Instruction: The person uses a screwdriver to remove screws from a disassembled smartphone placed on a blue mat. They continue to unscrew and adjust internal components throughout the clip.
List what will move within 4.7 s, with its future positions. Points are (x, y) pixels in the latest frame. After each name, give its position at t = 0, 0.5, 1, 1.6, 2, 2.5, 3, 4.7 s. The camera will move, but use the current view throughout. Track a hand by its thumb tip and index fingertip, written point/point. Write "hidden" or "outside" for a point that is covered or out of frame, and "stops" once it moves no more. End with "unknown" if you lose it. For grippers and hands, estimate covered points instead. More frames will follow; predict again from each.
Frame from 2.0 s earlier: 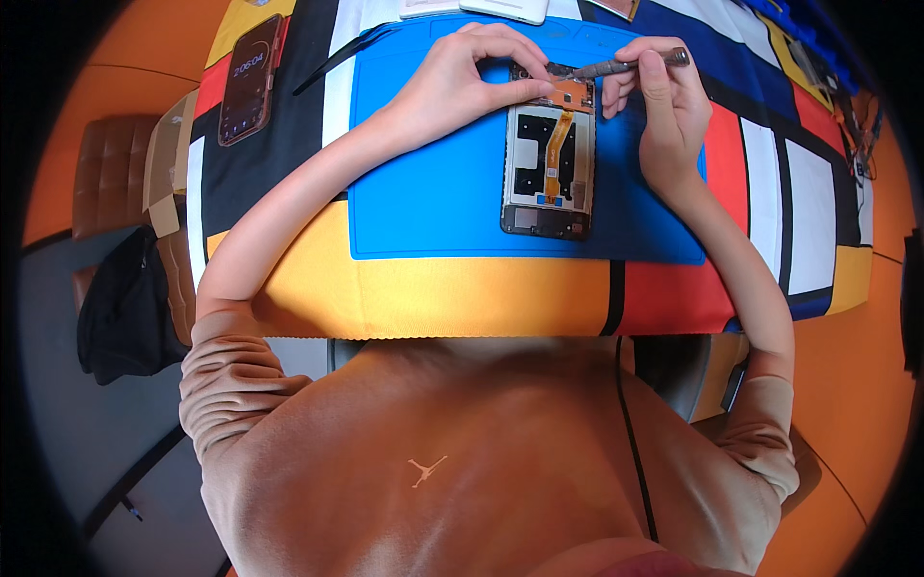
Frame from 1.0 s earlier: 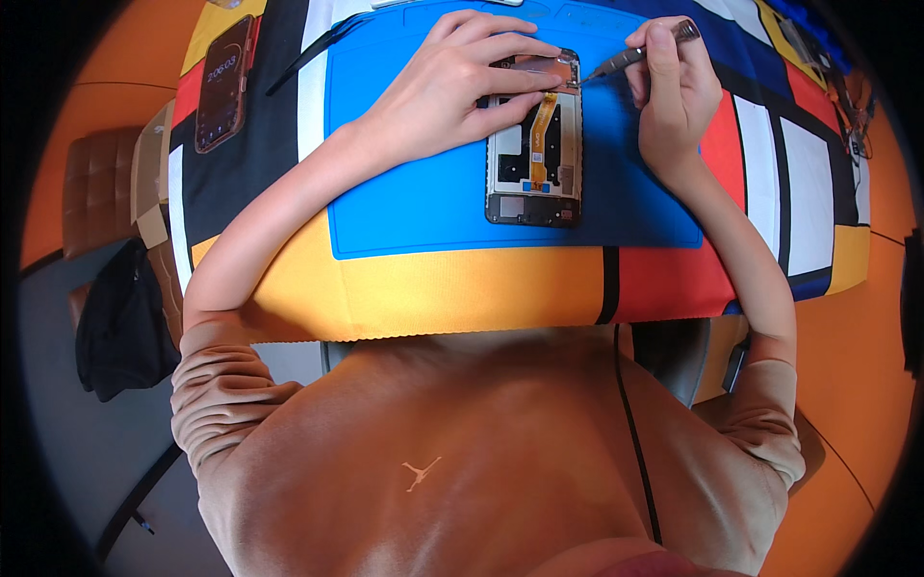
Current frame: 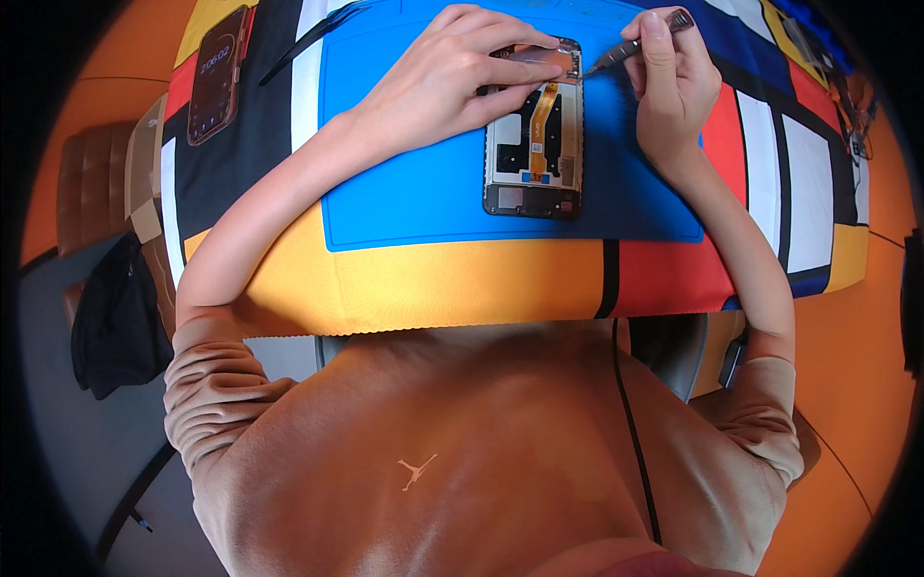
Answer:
gray precision screwdriver: (636, 45) (634, 48) (610, 35) (620, 31) stops

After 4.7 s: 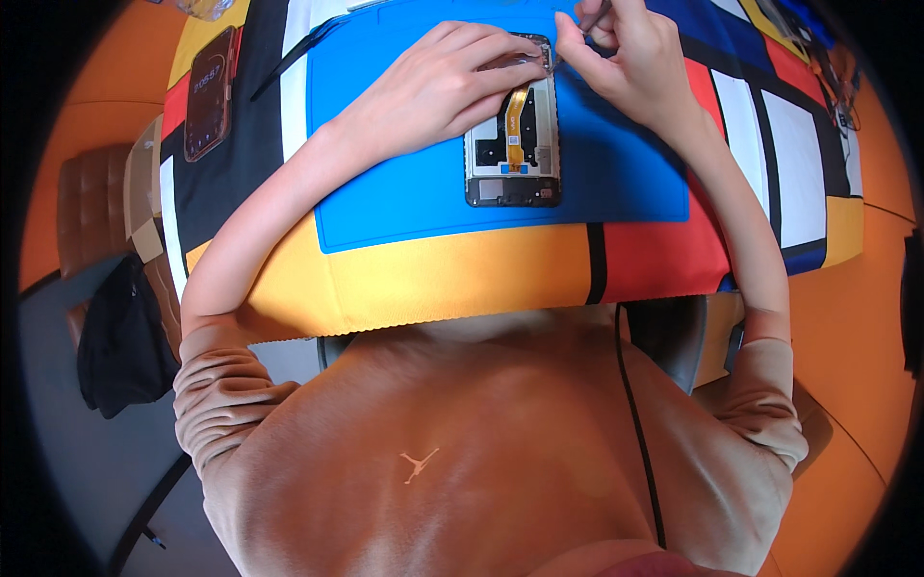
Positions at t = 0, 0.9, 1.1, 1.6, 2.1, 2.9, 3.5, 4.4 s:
gray precision screwdriver: (586, 27) outside outside outside (582, 21) (589, 17) (618, 30) (609, 38)
left hand: (502, 88)/(540, 70) (500, 85)/(553, 70) (500, 84)/(553, 65) (502, 54)/(505, 27) (501, 61)/(496, 45) (504, 64)/(502, 46) (508, 79)/(530, 54) (507, 76)/(529, 52)
right hand: (569, 26)/(583, 8) outside outside outside (561, 28)/(598, 18) (557, 20)/(601, 12) (595, 17)/(624, 12) (591, 23)/(615, 20)

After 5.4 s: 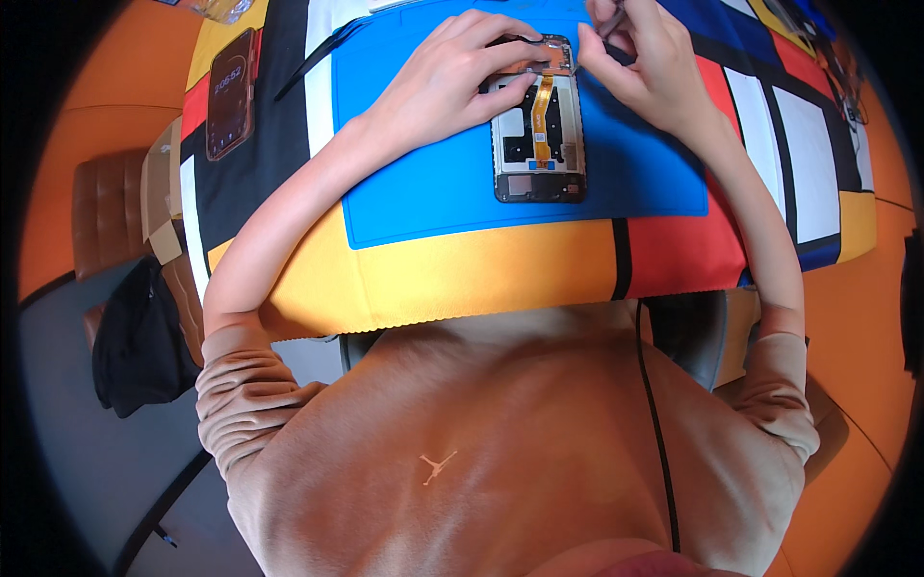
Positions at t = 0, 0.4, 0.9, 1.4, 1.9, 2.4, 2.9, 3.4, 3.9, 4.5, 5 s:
gray precision screwdriver: (605, 30) (606, 39) (603, 36) (606, 35) (610, 37) (605, 35) outside outside (629, 8) (618, 16) (615, 17)
right hand: (585, 32)/(594, 16) (590, 38)/(601, 21) (589, 26)/(603, 15) (589, 26)/(612, 11) (602, 21)/(619, 12) (584, 8)/(613, 4) outside outside outside (607, 2)/(638, 4) unknown

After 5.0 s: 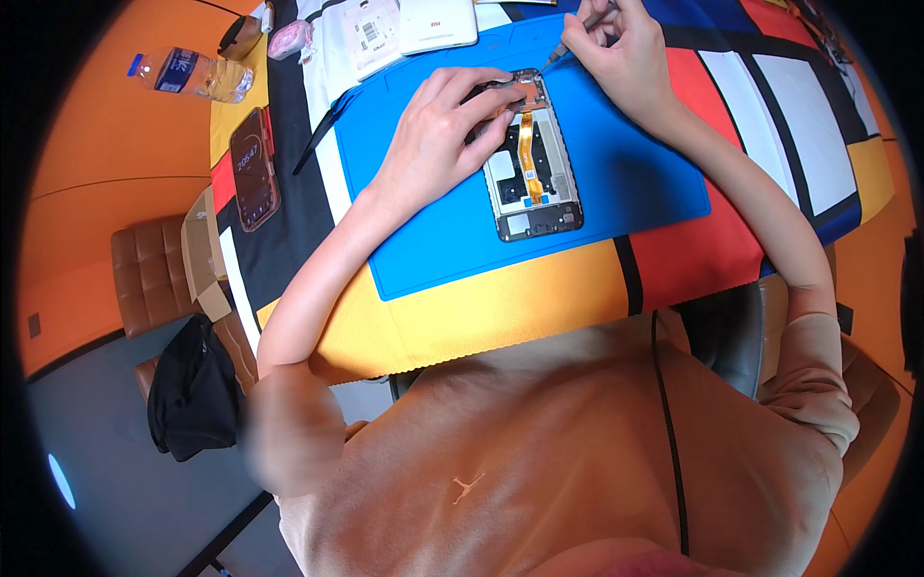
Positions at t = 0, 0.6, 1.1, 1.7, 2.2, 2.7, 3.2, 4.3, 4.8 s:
gray precision screwdriver: (580, 33) (577, 35) (566, 33) (549, 30) (549, 32) (547, 28) (550, 26) (580, 6) outside

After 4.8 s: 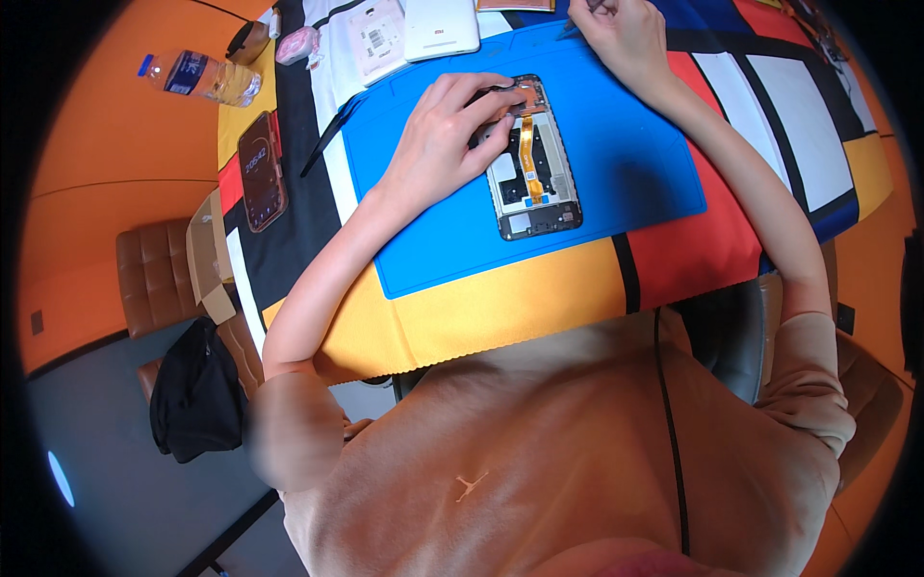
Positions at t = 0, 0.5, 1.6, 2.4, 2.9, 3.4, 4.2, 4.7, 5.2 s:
gray precision screwdriver: (593, 6) (592, 13) (530, 38) (526, 39) (526, 40) (528, 41) (528, 42) (541, 40) (542, 52)
left hand: (505, 120)/(519, 98) (511, 123)/(515, 89) (489, 99)/(489, 86) stops
right hand: outside outside (509, 32)/(537, 16) (503, 28)/(536, 20) (505, 31)/(537, 20) (510, 33)/(536, 20) (509, 34)/(538, 23) (515, 34)/(541, 21) (515, 56)/(532, 41)

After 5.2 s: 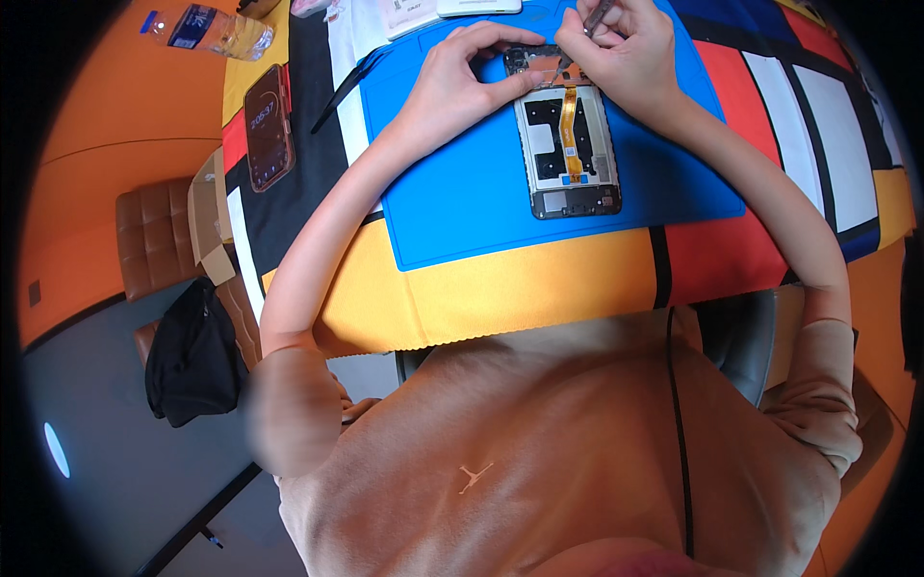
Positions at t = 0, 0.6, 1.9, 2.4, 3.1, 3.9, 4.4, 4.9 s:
gray precision screwdriver: (592, 22) (589, 22) (555, 25) (563, 25) (565, 26) (562, 21) (564, 28) (548, 27)
left hand: (545, 86)/(542, 48) (546, 84)/(543, 49) (533, 84)/(534, 55) (534, 85)/(536, 53) (538, 81)/(528, 52) (540, 87)/(534, 51) (534, 85)/(532, 52) (524, 84)/(521, 51)
right hand: (561, 22)/(582, 9) (565, 23)/(580, 9) (540, 47)/(532, 8) (550, 37)/(541, 2) (543, 46)/(548, 28) (538, 45)/(557, 32) (533, 44)/(535, 18) (527, 41)/(517, 11)

